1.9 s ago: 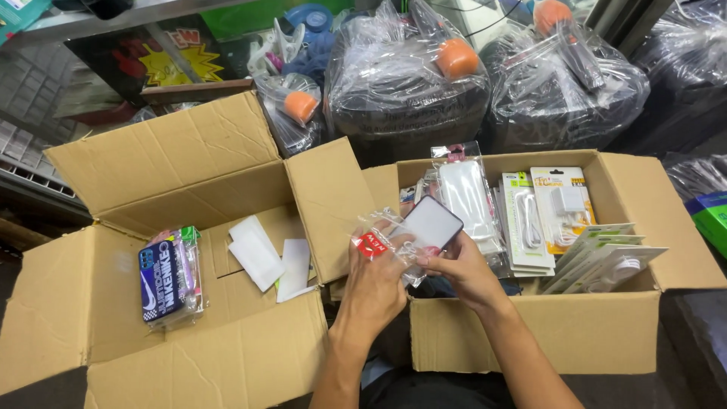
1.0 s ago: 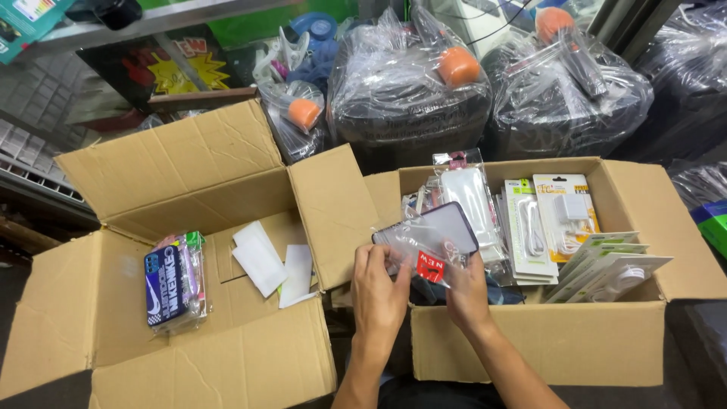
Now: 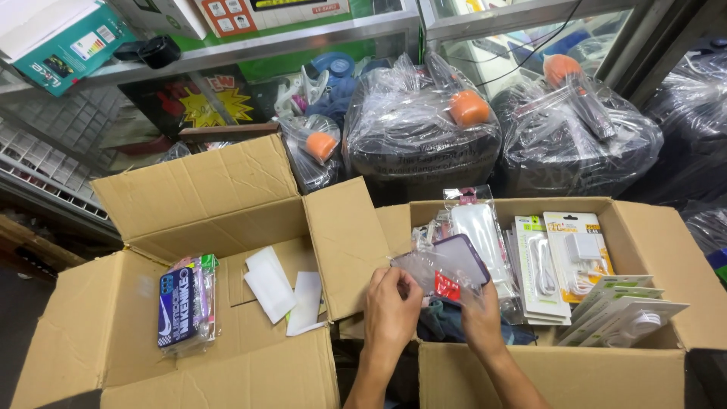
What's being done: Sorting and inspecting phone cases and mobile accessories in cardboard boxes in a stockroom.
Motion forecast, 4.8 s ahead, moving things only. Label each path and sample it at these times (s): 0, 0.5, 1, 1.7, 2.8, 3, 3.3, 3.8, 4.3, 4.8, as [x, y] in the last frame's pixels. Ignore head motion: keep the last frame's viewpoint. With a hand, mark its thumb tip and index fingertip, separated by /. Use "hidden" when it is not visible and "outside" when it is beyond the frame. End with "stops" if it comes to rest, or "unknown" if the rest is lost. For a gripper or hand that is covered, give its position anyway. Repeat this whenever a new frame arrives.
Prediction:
dark purple phone case with white insert: [441, 267] [440, 262] [448, 260] [446, 263] [486, 268] [509, 241] [464, 259] [434, 283] [433, 281] [402, 267]
clear plastic sleeve with red NEW label: [436, 273] [444, 272] [443, 262] [445, 272] [404, 256] [404, 293] [386, 293] [392, 309] [400, 283] [437, 248]
left hand: [413, 281]/[409, 282] [412, 283]/[407, 281] [424, 280]/[413, 270] [412, 278]/[405, 275] [345, 261]/[342, 261] [348, 256]/[342, 255] [369, 249]/[366, 250] [383, 236]/[375, 227] [423, 287]/[410, 278] [388, 258]/[382, 252]
right hand: [460, 281]/[461, 261] [466, 280]/[467, 258] [463, 276]/[462, 262] [461, 273]/[455, 264] [494, 262]/[495, 254] [506, 244]/[519, 230] [474, 254]/[471, 231] [436, 276]/[428, 263] [436, 274]/[432, 261] [460, 243]/[452, 233]

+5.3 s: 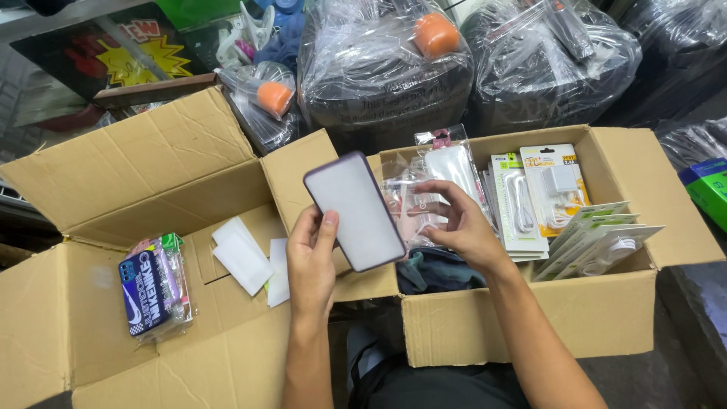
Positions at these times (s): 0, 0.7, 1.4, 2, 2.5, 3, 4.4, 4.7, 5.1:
dark purple phone case with white insert: [354, 211] [358, 172] [358, 178] [365, 192] [358, 197] [357, 198] [378, 221] [382, 220] [361, 194]
clear plastic sleeve with red NEW label: [409, 207] [418, 279] [404, 260] [392, 259] [394, 269] [394, 253] [407, 258] [404, 255] [393, 241]
left hand: [331, 214]/[340, 206] [346, 190]/[341, 179] [343, 192]/[343, 182] [353, 212]/[348, 202] [346, 211]/[343, 206] [338, 213]/[340, 208] [378, 221]/[377, 224] [380, 222]/[377, 224] [372, 214]/[366, 208]
right hand: [425, 232]/[419, 189] [431, 260]/[415, 213] [428, 257]/[421, 219] [420, 229]/[421, 201] [416, 228]/[414, 205] [418, 222]/[410, 210] [411, 225]/[416, 212] [412, 228]/[406, 216] [412, 231]/[407, 222]

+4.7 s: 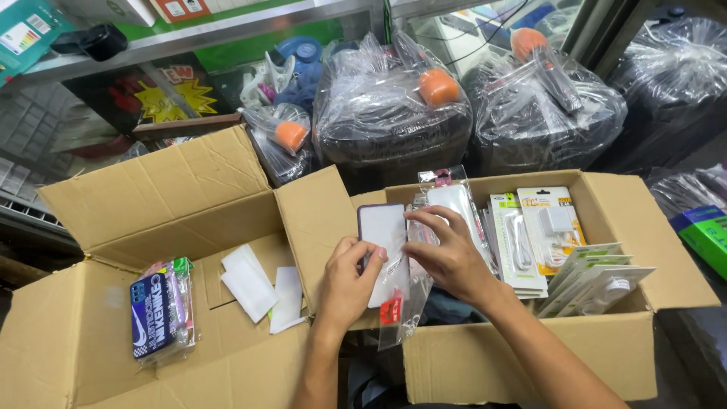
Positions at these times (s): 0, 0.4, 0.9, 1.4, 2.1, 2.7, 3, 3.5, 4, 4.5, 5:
dark purple phone case with white insert: [383, 250] [365, 225] [376, 227] [353, 224] [348, 243] [362, 217] [346, 207] [336, 218] [338, 222] [346, 220] [351, 223]
clear plastic sleeve with red NEW label: [402, 284] [392, 269] [396, 258] [387, 259] [402, 257] [403, 265] [386, 303] [385, 280] [376, 284] [386, 288] [386, 296]
left hand: [381, 251]/[378, 254] [374, 243]/[368, 238] [381, 244]/[377, 239] [377, 248]/[361, 238] [357, 258]/[353, 252] [372, 240]/[363, 233] [358, 232]/[347, 226] [355, 244]/[316, 236] [349, 245]/[320, 245] [351, 243]/[327, 231] [354, 239]/[337, 222]
right hand: [410, 259]/[405, 246] [410, 260]/[405, 252] [404, 250]/[396, 237] [404, 242]/[403, 230] [422, 237]/[422, 227] [409, 254]/[400, 239] [405, 265]/[401, 257] [399, 267]/[391, 251] [394, 262]/[391, 255] [392, 257]/[394, 245] [385, 259]/[388, 246]

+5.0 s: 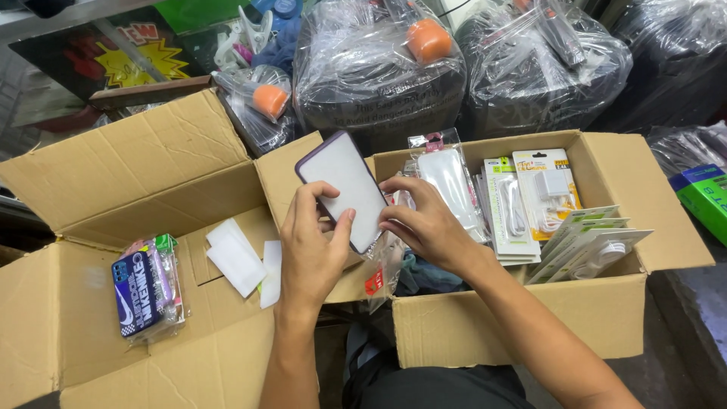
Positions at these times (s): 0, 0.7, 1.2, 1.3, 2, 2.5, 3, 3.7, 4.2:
dark purple phone case with white insert: [344, 191] [344, 185] [346, 189] [342, 190] [365, 181] [365, 181] [414, 170] [411, 184] [413, 202]
clear plastic sleeve with red NEW label: [384, 267] [405, 237] [397, 233] [397, 233] [403, 230] [400, 230] [402, 213] [402, 206] [406, 217]
left hand: [348, 209]/[328, 191] [351, 203]/[327, 188] [355, 210]/[331, 201] [351, 208]/[325, 198] [374, 221]/[314, 192] [368, 225]/[360, 212] [380, 217]/[377, 196] [371, 203]/[369, 193] [383, 205]/[384, 194]
right hand: [382, 228]/[385, 215] [381, 242]/[403, 183] [377, 246]/[399, 175] [376, 245]/[397, 175] [368, 230]/[408, 169] [376, 247]/[408, 170] [382, 213]/[436, 127] [383, 218]/[423, 152] [391, 226]/[429, 147]

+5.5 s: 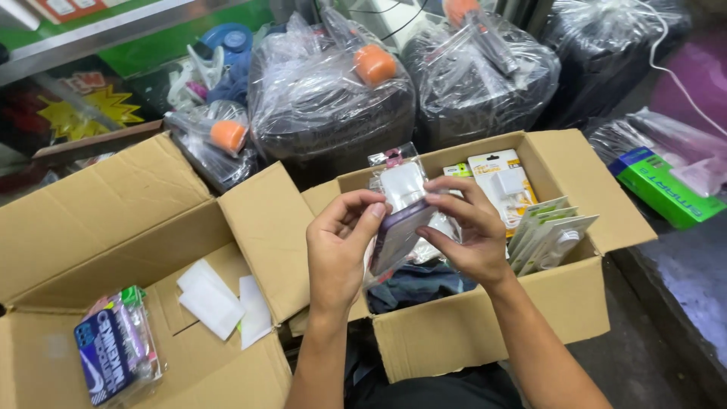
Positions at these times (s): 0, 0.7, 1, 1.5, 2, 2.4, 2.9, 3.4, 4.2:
dark purple phone case with white insert: [400, 235] [437, 231] [433, 244] [406, 255] [372, 270] [369, 268] [344, 267] [355, 256] [392, 196]
clear plastic sleeve with red NEW label: [395, 248] [435, 239] [430, 253] [403, 267] [374, 282] [373, 278] [348, 279] [359, 263] [396, 188]
left hand: [378, 207]/[380, 198] [424, 216]/[421, 196] [414, 208]/[416, 197] [380, 201]/[383, 191] [333, 198]/[345, 214] [342, 234]/[352, 218] [321, 231]/[323, 208] [329, 237]/[326, 215] [380, 233]/[371, 222]
right hand: [418, 234]/[429, 197] [460, 208]/[485, 174] [462, 212]/[466, 201] [453, 207]/[447, 199] [402, 222]/[397, 216] [386, 218]/[378, 211] [339, 234]/[344, 212] [341, 239]/[345, 202] [388, 221]/[395, 221]

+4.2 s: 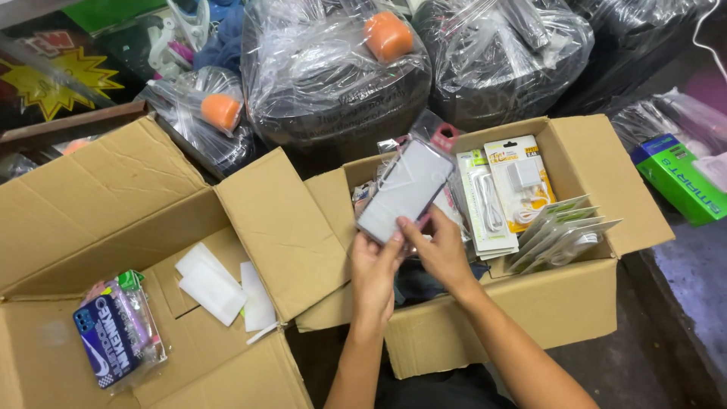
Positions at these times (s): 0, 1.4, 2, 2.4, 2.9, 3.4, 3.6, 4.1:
dark purple phone case with white insert: [406, 191] [370, 220] [380, 230] stops
clear plastic sleeve with red NEW label: [410, 183] [366, 212] [375, 218] stops
blue Nike phone case: [107, 340] [107, 340] [107, 340] [107, 340] [76, 355] [163, 324] [173, 317] [177, 315]
lilac phone case in plastic packaging: [133, 322] [133, 322] [133, 322] [133, 322] [133, 322] [123, 315] [135, 310] [142, 305]
left hand: [392, 233]/[382, 218] [375, 236]/[370, 230] [281, 249]/[279, 234] [203, 296]/[205, 288] [155, 331]/[124, 315] [134, 319]/[115, 304] [133, 326]/[104, 323] [170, 306]/[146, 309]
right hand: [401, 221]/[408, 219] [385, 248]/[384, 234] [306, 259]/[300, 238] [218, 301]/[218, 281] [186, 349]/[192, 326] [183, 333]/[198, 312] [201, 322]/[207, 294] [206, 316]/[215, 287]

